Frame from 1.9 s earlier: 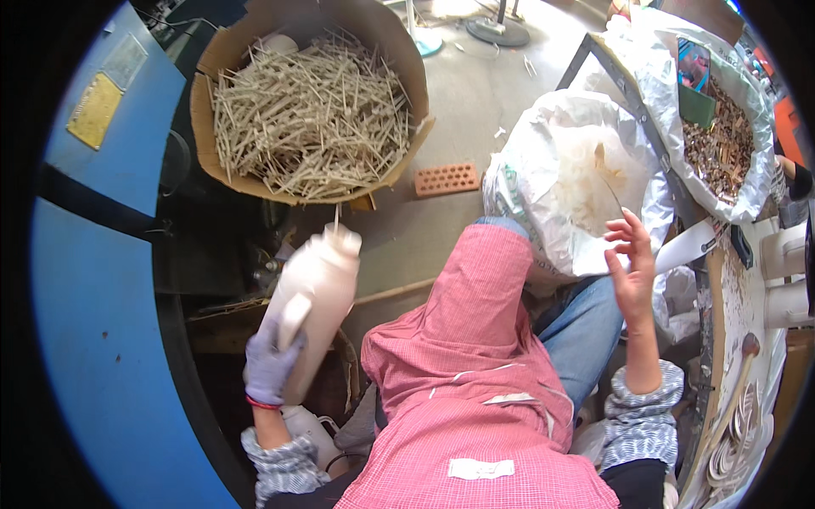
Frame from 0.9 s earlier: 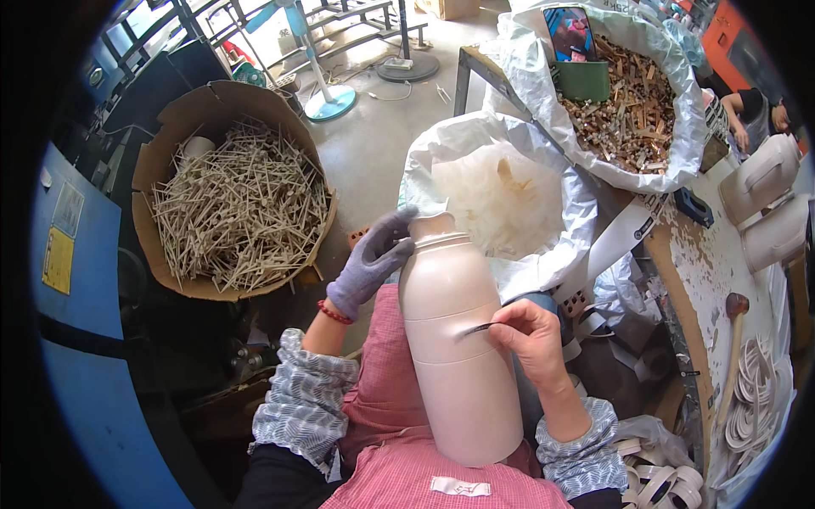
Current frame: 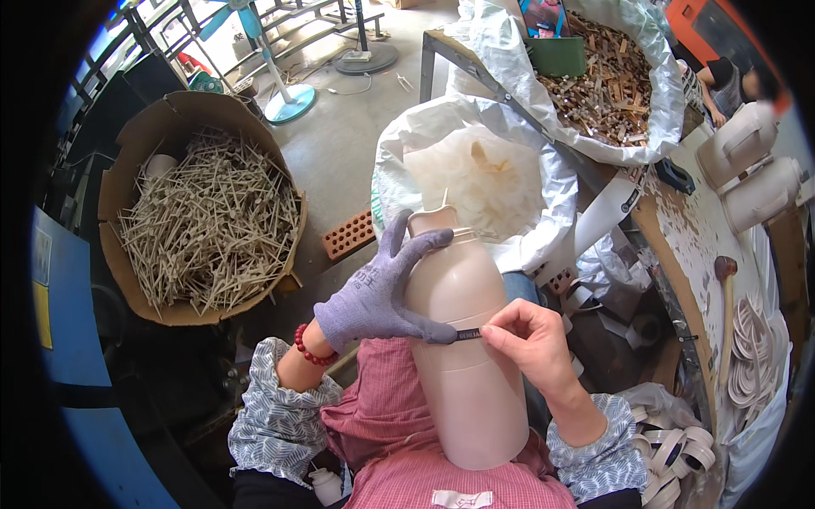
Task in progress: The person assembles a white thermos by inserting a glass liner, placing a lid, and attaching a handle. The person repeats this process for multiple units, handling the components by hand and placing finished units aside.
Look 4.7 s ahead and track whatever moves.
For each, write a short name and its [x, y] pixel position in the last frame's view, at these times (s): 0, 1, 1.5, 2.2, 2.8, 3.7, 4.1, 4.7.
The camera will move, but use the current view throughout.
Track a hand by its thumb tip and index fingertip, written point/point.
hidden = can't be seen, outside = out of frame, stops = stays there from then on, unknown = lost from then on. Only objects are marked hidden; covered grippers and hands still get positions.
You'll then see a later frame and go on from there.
pale pink thermos shell: [463, 341] [372, 370] [301, 346] [525, 292] [543, 298] [509, 293] [517, 288] [483, 394]
translucent sealing ring: hidden hidden hidden [575, 224] [654, 320] [583, 311] hidden hidden
left hand: [445, 338]/[446, 236] [196, 318]/[208, 275] [188, 348]/[189, 357] [521, 319]/[572, 277] [588, 332]/[630, 262] [572, 340]/[610, 269] [579, 354]/[618, 301] [372, 355]/[377, 320]
right hand: [484, 330]/[487, 329] [433, 391]/[459, 336] [478, 201]/[476, 196] [554, 240]/[557, 244] [681, 316]/[650, 318] [577, 322]/[575, 315] [588, 344]/[581, 338] [631, 125]/[630, 126]

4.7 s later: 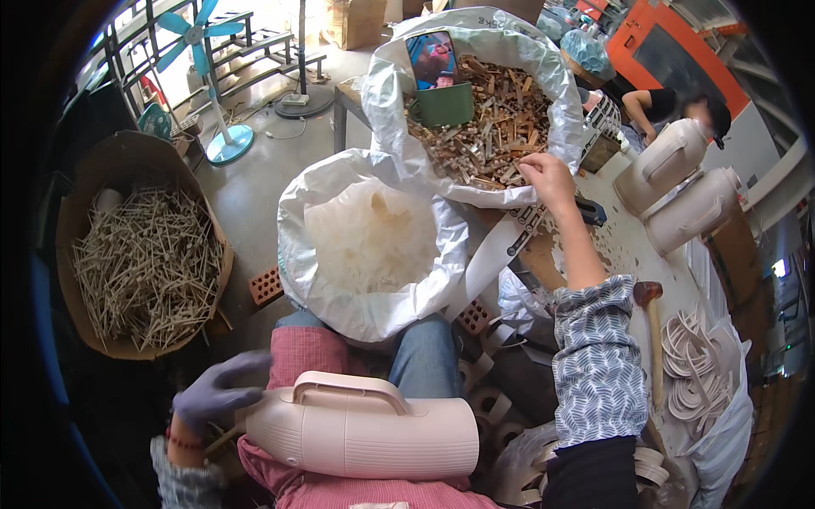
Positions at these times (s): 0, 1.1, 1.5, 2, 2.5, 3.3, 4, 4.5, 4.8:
pale pink thermos shell: [363, 433] [367, 453] [367, 446] [371, 439] [345, 439] [310, 435] [358, 433] [494, 446] [449, 385]
copper handle trim strip: [520, 164] [355, 386] [356, 383] [367, 393] hidden hidden hidden hidden [447, 301]
copper handle trim strip: hidden hidden hidden hidden [471, 204] [342, 438] [451, 430] [512, 417] hidden
left hand: [262, 395]/[269, 365] [350, 403]/[353, 371] [351, 403]/[361, 378] [350, 394]/[347, 387] [309, 394]/[315, 366] [322, 479]/[315, 436] [333, 471]/[327, 439] [420, 373]/[426, 360] [338, 301]/[350, 298]
right hand: [520, 164]/[520, 165] [371, 389]/[367, 380] [378, 395]/[373, 381] [482, 194]/[485, 195] [476, 210]/[472, 198] [349, 444]/[340, 434] [359, 471]/[348, 442] [513, 427]/[514, 407] [594, 487]/[623, 467]

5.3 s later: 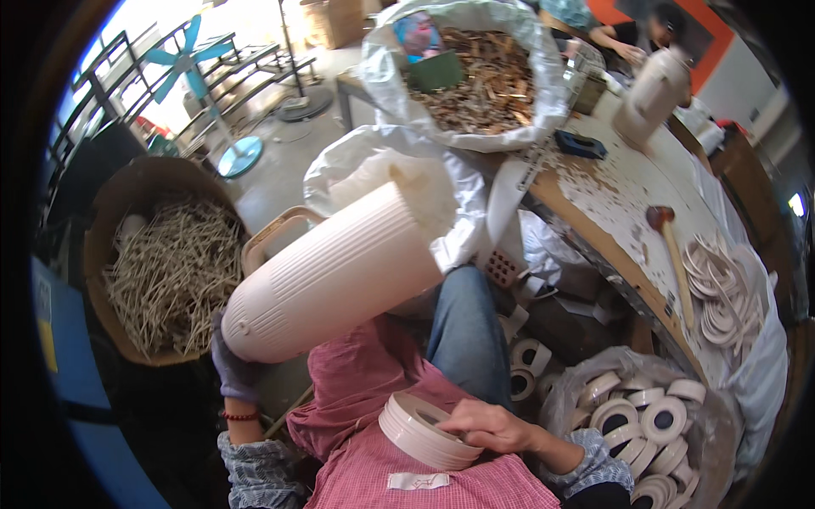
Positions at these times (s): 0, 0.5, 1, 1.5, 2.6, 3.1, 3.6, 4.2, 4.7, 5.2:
pale pink thermos shell: [334, 277] [357, 327] [323, 335] [344, 309] [478, 394] [441, 403] [394, 408] [446, 401] [432, 208] [681, 144]
copper handle trim strip: [264, 235] [292, 286] [283, 278] [274, 268] hidden hidden hidden hidden hidden hidden
round thermos base cap: [428, 430] [448, 277] [425, 292] [442, 266] hidden hidden hidden hidden hidden hidden
U-shaped carry handle: hidden hidden hidden hidden [710, 253] [544, 256] [368, 271] [412, 270] [329, 439] hidden
left hand: [220, 312]/[245, 301] [247, 361]/[262, 361] [297, 357]/[299, 320] [230, 334]/[247, 322] outside/[444, 460] [452, 368]/[455, 331] [345, 377]/[343, 377] [385, 370]/[390, 364] [300, 324]/[305, 294] [328, 347]/[332, 330]
right hand: [463, 440]/[438, 426] [445, 310]/[450, 272] [428, 266]/[407, 269] [436, 287]/[440, 267] [704, 269]/[707, 271] [526, 338]/[511, 311] [422, 333]/[400, 326] [478, 339]/[451, 334] [505, 173]/[502, 129] [686, 152]/[711, 142]

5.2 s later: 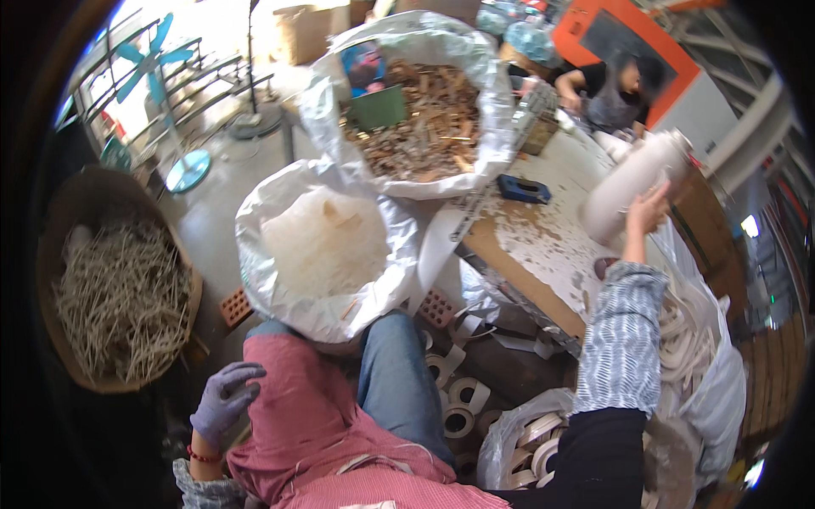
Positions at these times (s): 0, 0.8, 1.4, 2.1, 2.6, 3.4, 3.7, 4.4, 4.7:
pale pink thermos shell: hidden outside [276, 504] [234, 379] [260, 368] [286, 365] [282, 366] [302, 369] [250, 395]
black brand sticker: hidden hidden hidden hidden hidden [283, 358] [279, 355] [292, 381] hidden
sticker backing strip: [442, 242] [474, 231] [458, 236] [448, 224] [455, 240] stops
left hand: [259, 395]/[262, 377] outside outside [156, 255]/[158, 256] [215, 239]/[216, 238] [244, 332]/[236, 297] [262, 357]/[232, 299] [210, 320]/[205, 297] [166, 384]/[160, 356]
right hand: [639, 196]/[667, 186] [508, 188]/[515, 182] [476, 211]/[482, 206] [403, 271]/[395, 261] [382, 216]/[376, 184] [289, 344]/[295, 342] [288, 343]/[296, 341] [314, 317]/[328, 305] [300, 368]/[293, 344]

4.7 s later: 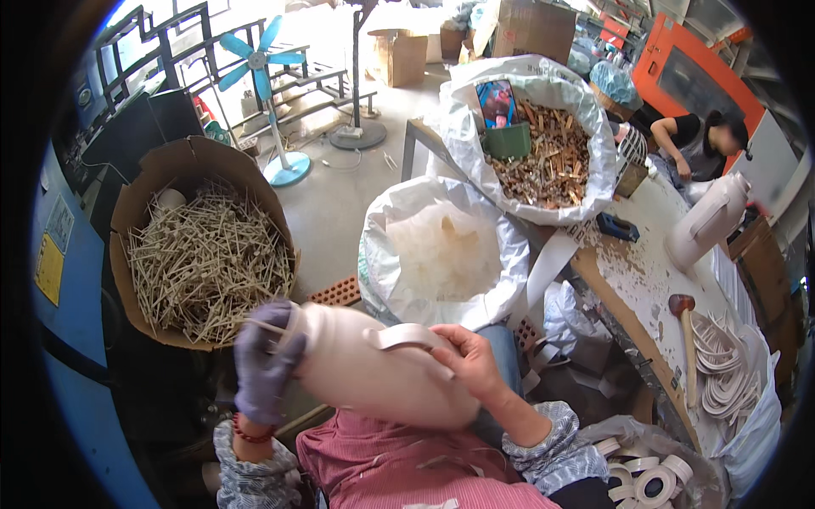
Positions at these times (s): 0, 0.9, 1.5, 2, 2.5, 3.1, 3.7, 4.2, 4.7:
pale pink thermos shell: [379, 366] [273, 273] [484, 327] [477, 324] [470, 333] [454, 411] [451, 430] [443, 434] [450, 428]
translucent sealing ring: hidden hidden [560, 300] [523, 328] hidden hidden hidden hidden hidden
left hand: [300, 339]/[293, 314] [207, 236]/[193, 219] [483, 344]/[505, 311] [519, 354]/[538, 288] [526, 366]/[552, 315] [358, 395]/[364, 361] [427, 384]/[436, 354] [424, 387]/[430, 372] [435, 376]/[429, 377]
right hand: [428, 352]/[423, 331] [458, 272]/[453, 260] [557, 305]/[550, 311] [529, 337]/[524, 327] [526, 357]/[523, 356] [547, 198]/[549, 196] [446, 374]/[444, 362] [452, 381]/[449, 370] [473, 330]/[475, 323]

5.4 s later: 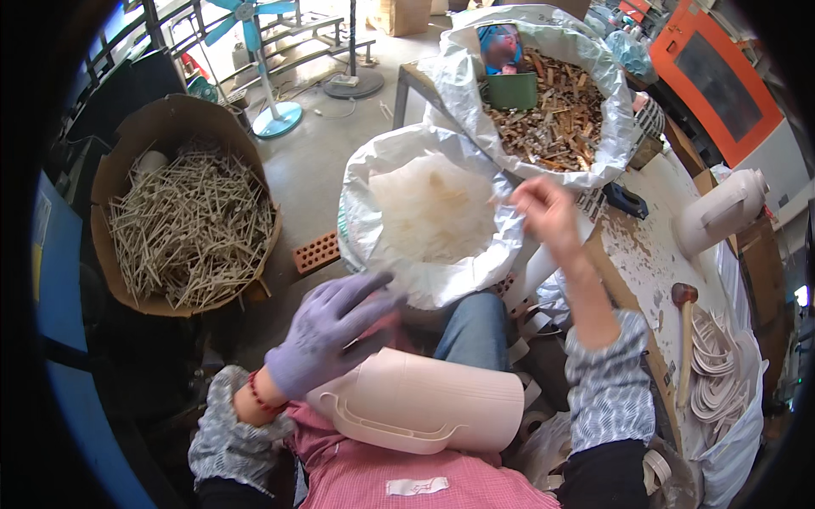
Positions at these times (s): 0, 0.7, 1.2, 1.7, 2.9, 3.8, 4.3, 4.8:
pale pink thermos shell: [410, 401] [391, 410] [379, 396] [444, 408] [507, 334] [403, 330] [405, 391] [463, 365]
copper handle trim strip: hidden hidden hidden hidden [491, 260] [342, 267] hidden hidden
copper handle trim strip: [502, 200] [399, 375] [373, 425] hidden hidden hidden hidden hidden
round thermos base cap: hidden hidden hidden hidden [640, 468] [520, 315] [463, 381] hidden
left hand: [390, 341]/[400, 306] [376, 395]/[381, 380] [364, 443]/[356, 409] [382, 410]/[388, 363] [390, 296]/[401, 303] [264, 324]/[283, 325] [336, 454]/[353, 442] [387, 371]/[395, 348]
right hand: [519, 196]/[522, 197] [400, 384]/[394, 366] [394, 440]/[386, 425] [465, 410]/[464, 382] [647, 476]/[655, 472] [511, 353]/[522, 319] [445, 328]/[435, 340] [692, 341]/[700, 336]

